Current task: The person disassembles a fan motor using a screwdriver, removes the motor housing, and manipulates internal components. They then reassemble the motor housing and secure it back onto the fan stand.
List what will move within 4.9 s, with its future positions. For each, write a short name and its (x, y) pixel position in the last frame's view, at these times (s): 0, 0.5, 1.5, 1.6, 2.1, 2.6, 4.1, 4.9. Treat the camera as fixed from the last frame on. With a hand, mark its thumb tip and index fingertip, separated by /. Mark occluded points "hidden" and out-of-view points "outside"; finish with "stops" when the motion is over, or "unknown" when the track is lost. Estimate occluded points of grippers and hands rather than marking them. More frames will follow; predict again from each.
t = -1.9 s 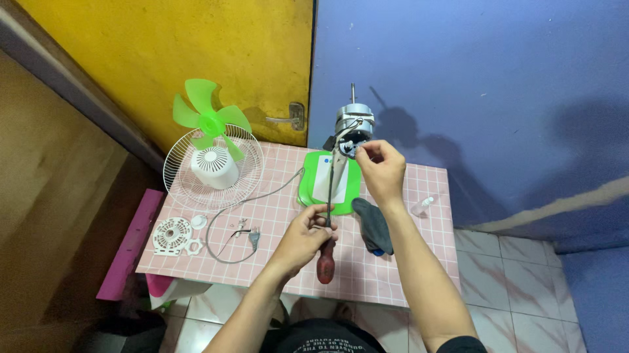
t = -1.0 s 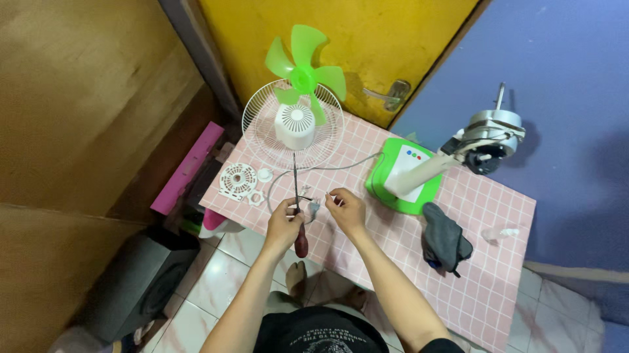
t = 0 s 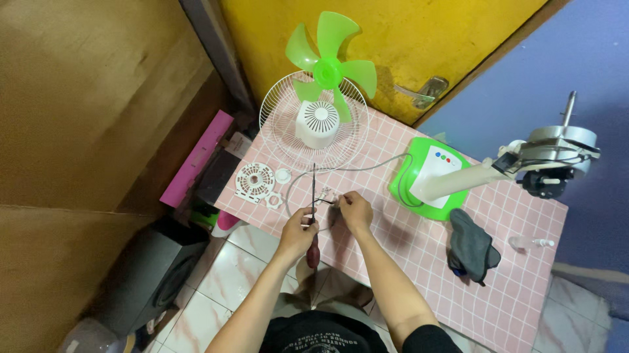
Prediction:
red-handled screwdriver: (313, 220) (363, 220) (485, 270) (487, 269) (499, 266) (499, 266) (522, 278) (525, 277)
left hand: (317, 225)/(314, 211) (366, 228)/(364, 211) (497, 279)/(495, 258) (502, 278)/(498, 256) (520, 275)/(512, 252) (522, 276)/(512, 251) (535, 272)/(523, 265) (567, 206)/(558, 186)
right hand: (341, 197)/(344, 197) (375, 238)/(371, 233) (467, 305)/(478, 285) (474, 304)/(481, 284) (488, 298)/(493, 277) (489, 297)/(493, 276) (524, 316)/(511, 307) (530, 311)/(512, 304)

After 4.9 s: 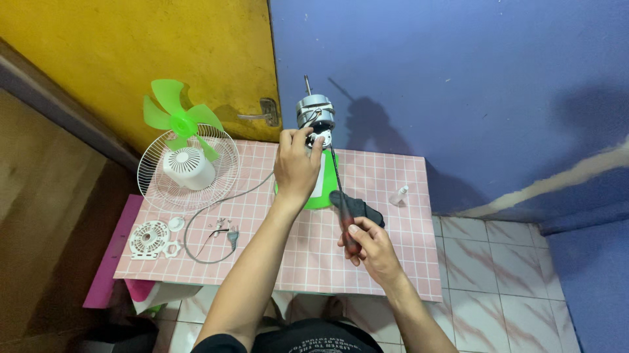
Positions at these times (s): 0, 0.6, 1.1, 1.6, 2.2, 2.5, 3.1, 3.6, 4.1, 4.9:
red-handled screwdriver: (343, 204) (339, 201) (340, 200) (333, 204) (326, 206) (327, 205) (325, 207) (322, 205) (320, 206) (331, 207)
left hand: (321, 140)/(311, 130) (314, 136)/(312, 134) (311, 135)/(307, 133) (310, 138)/(306, 133) (312, 137)/(306, 134) (311, 137)/(306, 134) (310, 137)/(306, 133) (309, 136)/(305, 132) (330, 209)/(320, 209) (337, 218)/(335, 206)
right hand: (353, 227)/(345, 229) (346, 227)/(343, 230) (357, 223)/(346, 220) (326, 229)/(329, 237) (336, 235)/(320, 233) (336, 233)/(321, 228) (325, 248)/(323, 234) (308, 253)/(328, 233) (304, 255)/(325, 234) (331, 248)/(332, 241)

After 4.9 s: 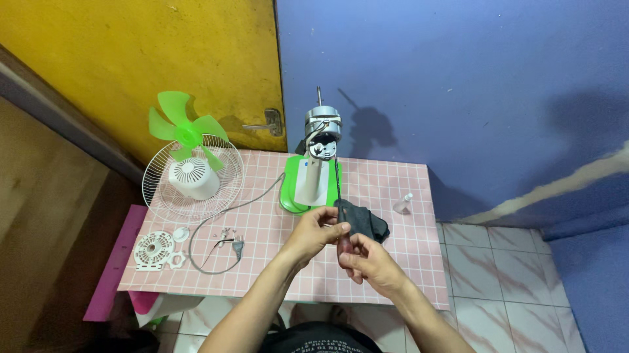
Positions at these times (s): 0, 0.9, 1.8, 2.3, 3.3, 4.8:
red-handled screwdriver: (341, 216) (354, 213) (350, 213) (348, 216) (329, 232) (326, 234)
left hand: (348, 226)/(345, 214) (363, 225)/(357, 213) (358, 221)/(354, 208) (353, 224)/(352, 207) (333, 249)/(335, 229) (329, 251)/(333, 231)
right hand: (342, 256)/(343, 250) (363, 253)/(357, 249) (358, 254)/(355, 249) (362, 170)/(352, 171) (346, 146)/(341, 148) (346, 146)/(341, 149)

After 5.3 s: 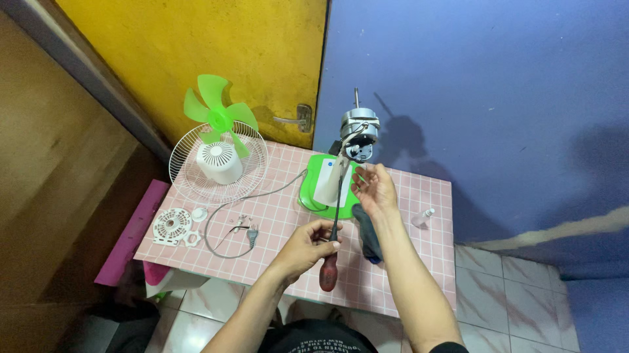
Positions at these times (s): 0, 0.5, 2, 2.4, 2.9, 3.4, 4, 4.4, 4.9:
red-handled screwdriver: (334, 230) (279, 232) (306, 214) (355, 212) (359, 211) (359, 211) (362, 213) stops
small metal screw: (360, 183) (298, 216) hidden hidden hidden hidden hidden hidden hidden
left hand: (336, 245)/(340, 228) (284, 242)/(283, 231) (303, 204)/(302, 211) (337, 156)/(335, 138) (348, 153)/(345, 143) stops
right hand: (371, 166)/(367, 170) (300, 212)/(302, 211) (311, 246)/(312, 235) (355, 243)/(357, 232) (360, 239)/(358, 230) (359, 236)/(356, 228) (369, 234)/(360, 228) (371, 235)/(360, 228) (366, 232)/(363, 226)

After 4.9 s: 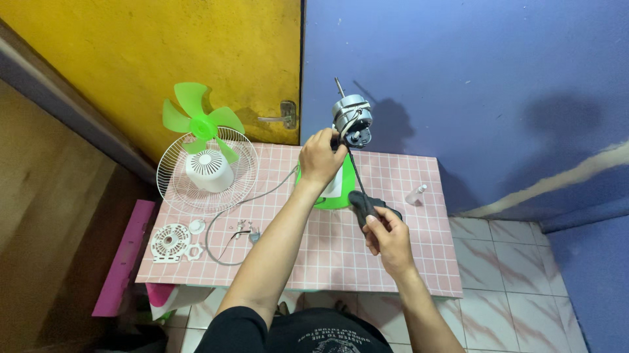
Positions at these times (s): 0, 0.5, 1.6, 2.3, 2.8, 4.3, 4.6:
red-handled screwdriver: (366, 200) (366, 200) (368, 197) (372, 196) (368, 196) (336, 204) (334, 203)
left hand: (343, 143)/(337, 138) (344, 143)/(340, 140) (344, 142)/(338, 138) (343, 141)/(336, 137) (340, 145)/(334, 137) (342, 200)/(344, 194) (338, 201)/(339, 188)
right hand: (371, 218)/(366, 212) (370, 215)/(366, 210) (371, 222)/(378, 212) (376, 219)/(384, 210) (379, 217)/(374, 219) (334, 236)/(338, 229) (345, 236)/(332, 229)

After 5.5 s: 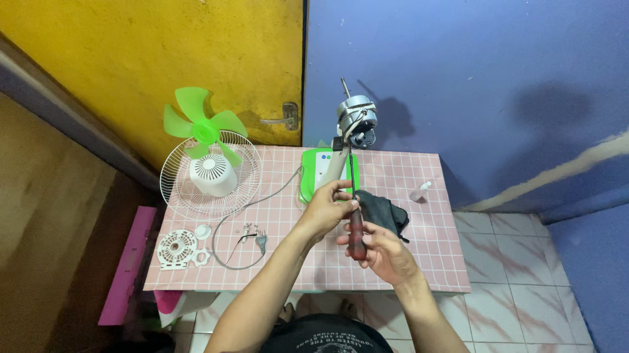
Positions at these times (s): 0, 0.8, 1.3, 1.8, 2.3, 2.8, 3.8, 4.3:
red-handled screwdriver: (354, 204) (358, 204) (365, 200) (366, 201) (367, 201) (369, 203) (364, 202) (392, 202)
left hand: (357, 202)/(353, 184) (366, 208)/(358, 183) (371, 201)/(365, 178) (372, 200)/(365, 177) (362, 187)/(360, 168) (338, 149)/(348, 141) (341, 137)/(344, 141) (338, 137)/(341, 140)
right hand: (367, 238)/(352, 229) (368, 235)/(356, 227) (384, 233)/(366, 225) (381, 236)/(367, 224) (381, 232)/(370, 222) (377, 225)/(370, 219) (371, 225)/(371, 217) (393, 236)/(393, 224)

